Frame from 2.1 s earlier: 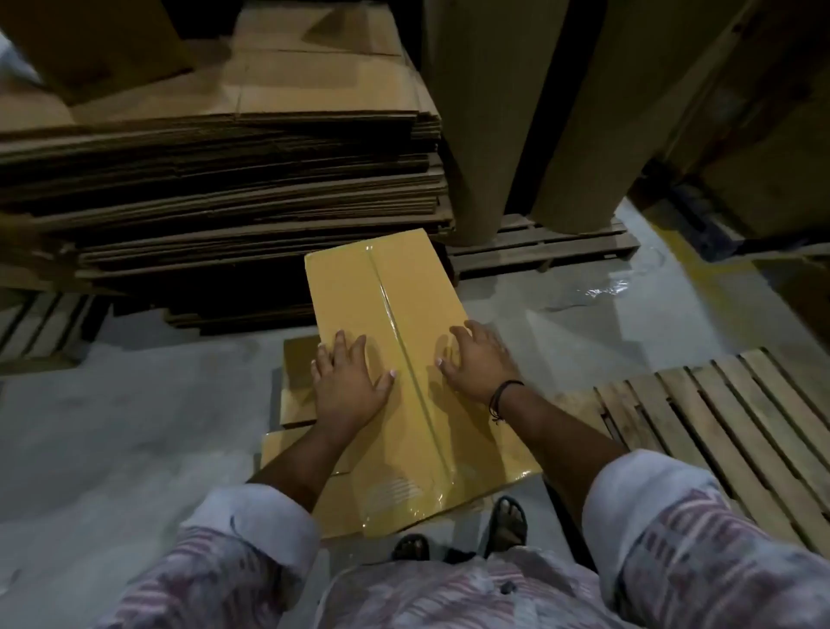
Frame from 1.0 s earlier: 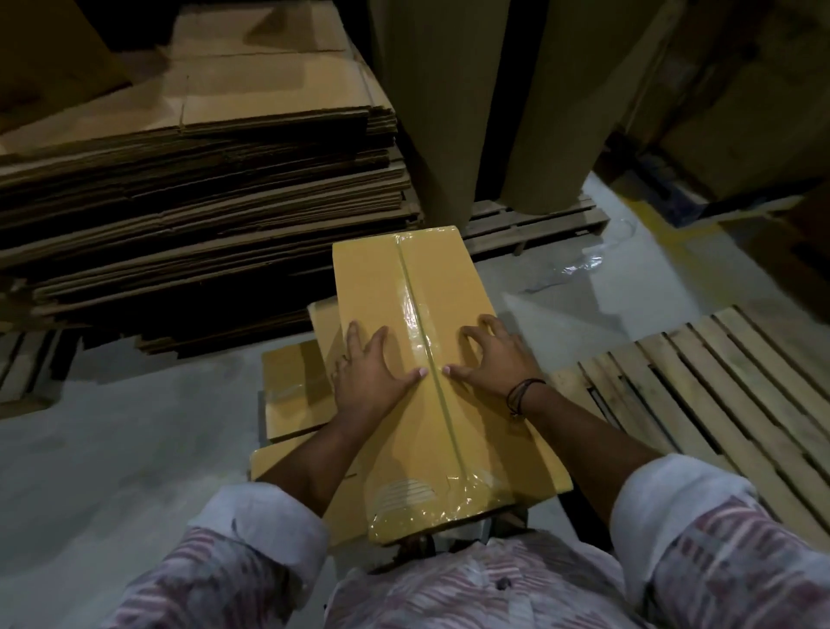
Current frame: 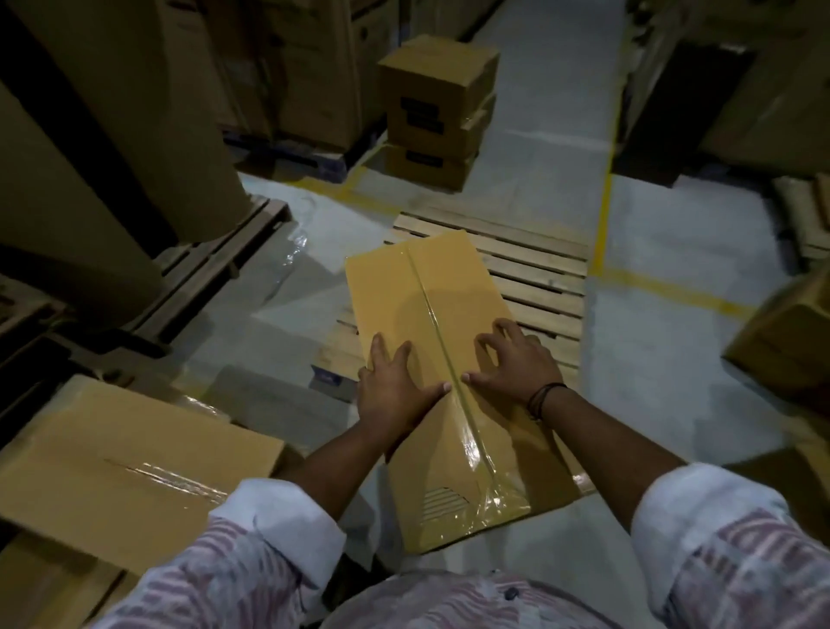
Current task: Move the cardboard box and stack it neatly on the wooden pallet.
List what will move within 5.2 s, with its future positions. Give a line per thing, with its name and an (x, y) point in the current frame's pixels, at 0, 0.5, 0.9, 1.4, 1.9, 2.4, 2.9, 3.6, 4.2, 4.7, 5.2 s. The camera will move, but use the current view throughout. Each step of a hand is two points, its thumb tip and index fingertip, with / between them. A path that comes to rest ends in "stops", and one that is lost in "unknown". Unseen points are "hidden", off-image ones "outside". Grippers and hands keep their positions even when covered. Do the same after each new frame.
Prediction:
cardboard box with greenish tape seam: (451, 374) (569, 381) (578, 343) (593, 315) (599, 337) (581, 340) (569, 348) (571, 352) stops
left hand: (459, 386)/(413, 344) (577, 389)/(518, 353) (586, 350)/(532, 321) (594, 333)/(560, 294) (597, 359)/(576, 317) (580, 361)/(565, 325) (562, 373)/(549, 342) (557, 417)/(553, 380) (525, 417)/(537, 399) (526, 412)/(535, 399) (521, 408)/(528, 394)
right hand: (468, 379)/(485, 339) (583, 379)/(584, 343) (590, 338)/(592, 313) (606, 326)/(616, 308) (611, 356)/(619, 339) (588, 364)/(597, 349) (578, 382)/(586, 360) (580, 419)/(585, 391) (584, 430)/(587, 414) (586, 434)/(586, 419) (583, 433)/(583, 424)

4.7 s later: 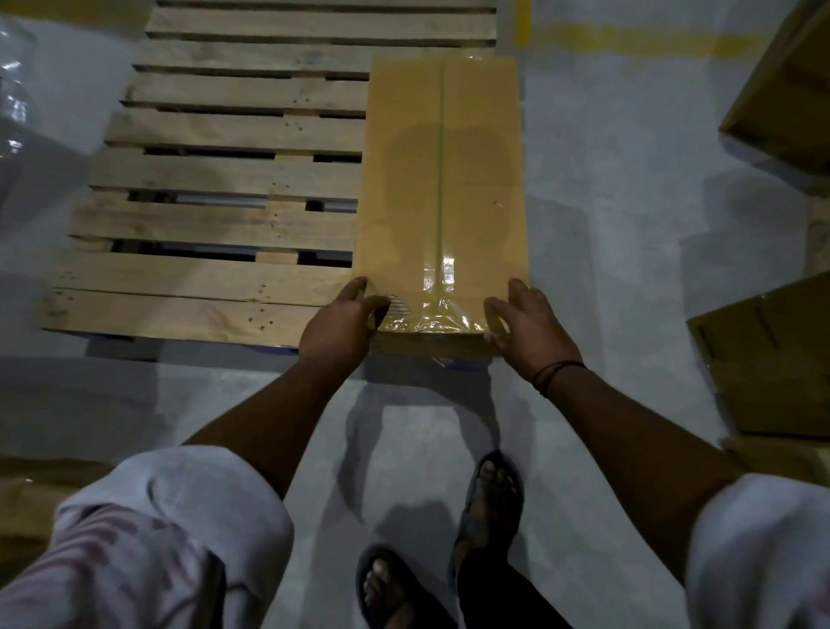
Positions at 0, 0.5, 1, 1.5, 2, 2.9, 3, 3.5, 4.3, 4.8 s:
cardboard box with greenish tape seam: (441, 195) (433, 189) (431, 198) (433, 205) (431, 193) (419, 223) (421, 219) stops
left hand: (367, 325)/(383, 294) (357, 321)/(369, 287) (376, 353)/(371, 306) (488, 335)/(474, 264) (477, 239)/(458, 179) (497, 76)/(488, 53) (499, 74)/(489, 49) (499, 74)/(488, 53) (496, 79)/(489, 50) (489, 162)/(488, 123)
right hand: (492, 334)/(490, 305) (487, 334)/(485, 317) (486, 346)/(482, 331) (512, 326)/(507, 311) (510, 252)/(500, 224) (503, 115)/(513, 85) (502, 109)/(512, 75) (498, 118)/(508, 68) (496, 121)/(504, 78) (495, 186)/(502, 145)

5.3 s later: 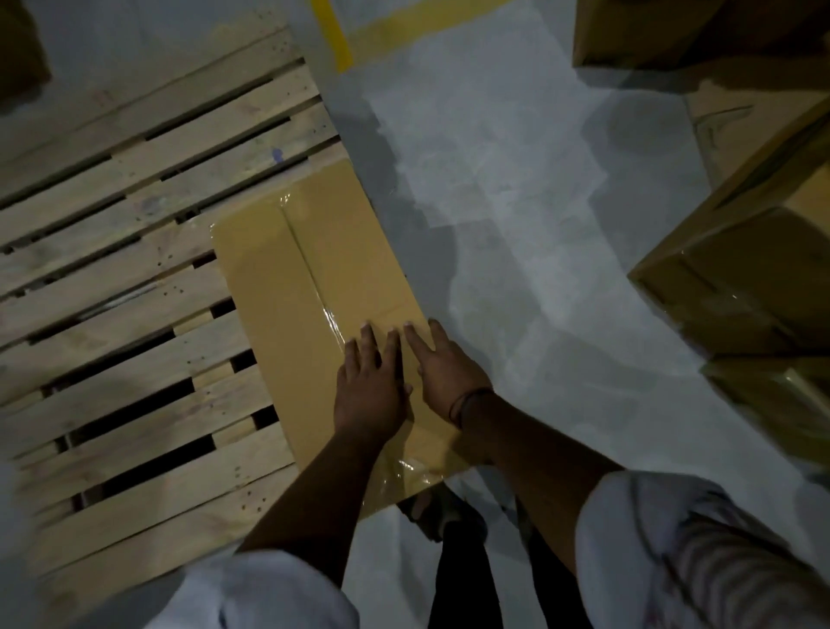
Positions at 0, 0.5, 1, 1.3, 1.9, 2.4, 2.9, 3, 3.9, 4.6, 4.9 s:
cardboard box with greenish tape seam: (337, 337) (353, 334) stops
taped cardboard box with torn patch: hidden outside outside outside outside outside outside outside outside outside (154, 573)
left hand: (406, 384)/(385, 331) outside/(224, 557) outside unknown
right hand: (425, 372)/(409, 323) (311, 512)/(255, 417) unknown

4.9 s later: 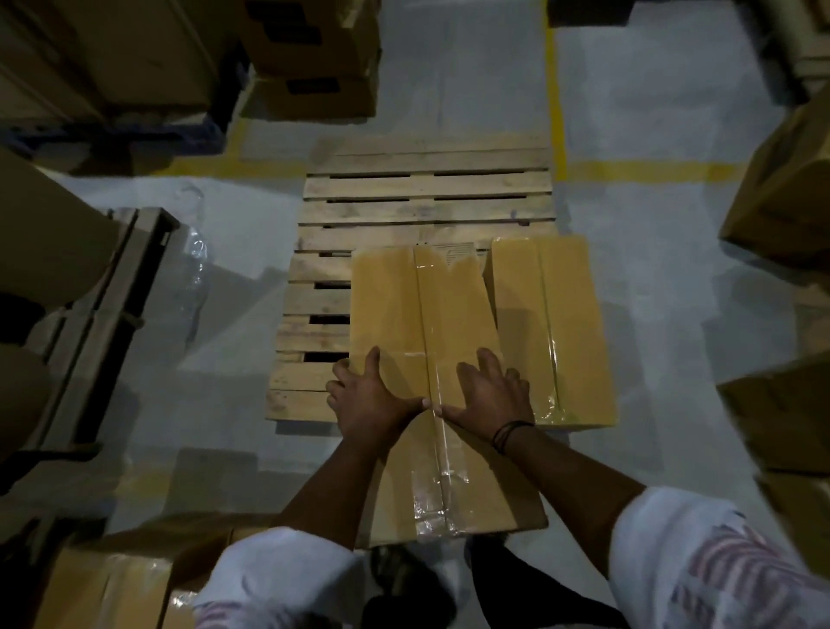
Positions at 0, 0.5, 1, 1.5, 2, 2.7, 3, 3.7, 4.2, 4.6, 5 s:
taped cardboard box with torn patch: (437, 386) (442, 341) (447, 328) (447, 336) (448, 331) (447, 330) (448, 330) (448, 327) stops
left hand: (432, 399)/(373, 347) (436, 345)/(392, 299) (443, 337)/(410, 298) (445, 360)/(418, 320) (467, 418)/(459, 369) (443, 427)/(451, 409) (447, 423)/(451, 410) (445, 425)/(450, 408) (449, 419)/(445, 408) (439, 414)/(403, 387) (439, 419)/(404, 390)
right hand: (435, 409)/(464, 373) (446, 352)/(466, 325) (454, 343)/(473, 313) (460, 364)/(473, 331) (480, 418)/(488, 380) (508, 433)/(500, 411) (510, 434)/(503, 415) (514, 431)/(506, 412) (509, 426)/(505, 422) (498, 403)/(508, 403) (502, 407)/(510, 406)

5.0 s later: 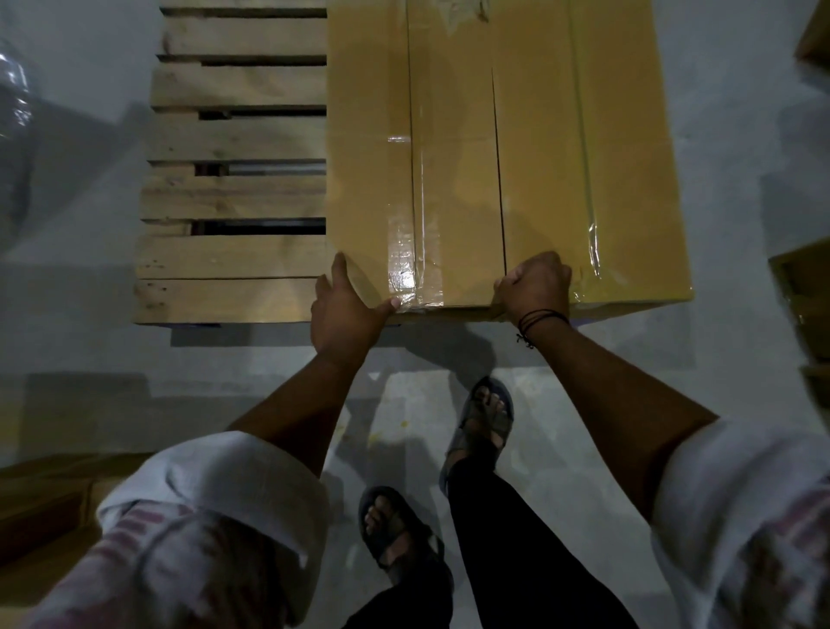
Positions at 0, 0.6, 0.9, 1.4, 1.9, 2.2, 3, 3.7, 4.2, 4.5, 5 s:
taped cardboard box with dark seam: hidden outside outside outside outside outside outside outside (0, 445) (108, 413) (200, 234)
left hand: (400, 300)/(338, 254) (315, 419)/(247, 336) outside outside outside outside outside outside outside outside (79, 187)/(41, 157)
right hand: (506, 279)/(519, 276) (363, 375)/(369, 320) outside outside outside outside outside outside outside outside (150, 209)/(185, 142)

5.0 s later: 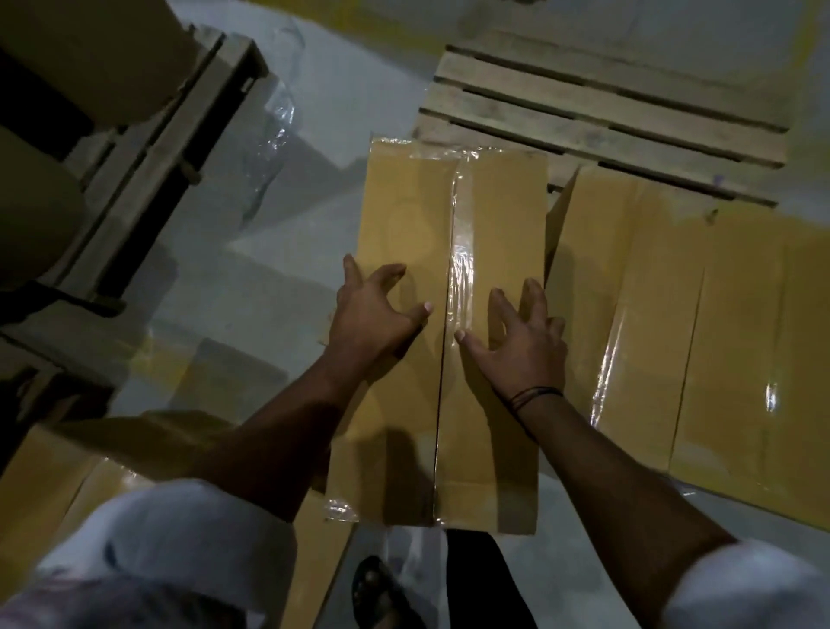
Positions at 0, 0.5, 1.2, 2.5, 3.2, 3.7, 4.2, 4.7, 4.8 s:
taped cardboard box with dark seam: (447, 331) (471, 292) (472, 275) (473, 270) stops
left hand: (431, 309)/(399, 270) (479, 245)/(452, 226) (460, 299)/(447, 258) (400, 375)/(433, 328) (431, 380)/(425, 319) (423, 316)/(398, 284) (422, 320)/(408, 287) (416, 327)/(399, 285) (405, 329)/(395, 284)
right hand: (464, 334)/(498, 291) (491, 290)/(524, 256) (491, 327)/(505, 291) (499, 406)/(505, 362) (513, 404)/(519, 366) (498, 369)/(502, 338) (501, 371)/(507, 339) (496, 372)/(506, 339) (494, 370)/(504, 336)

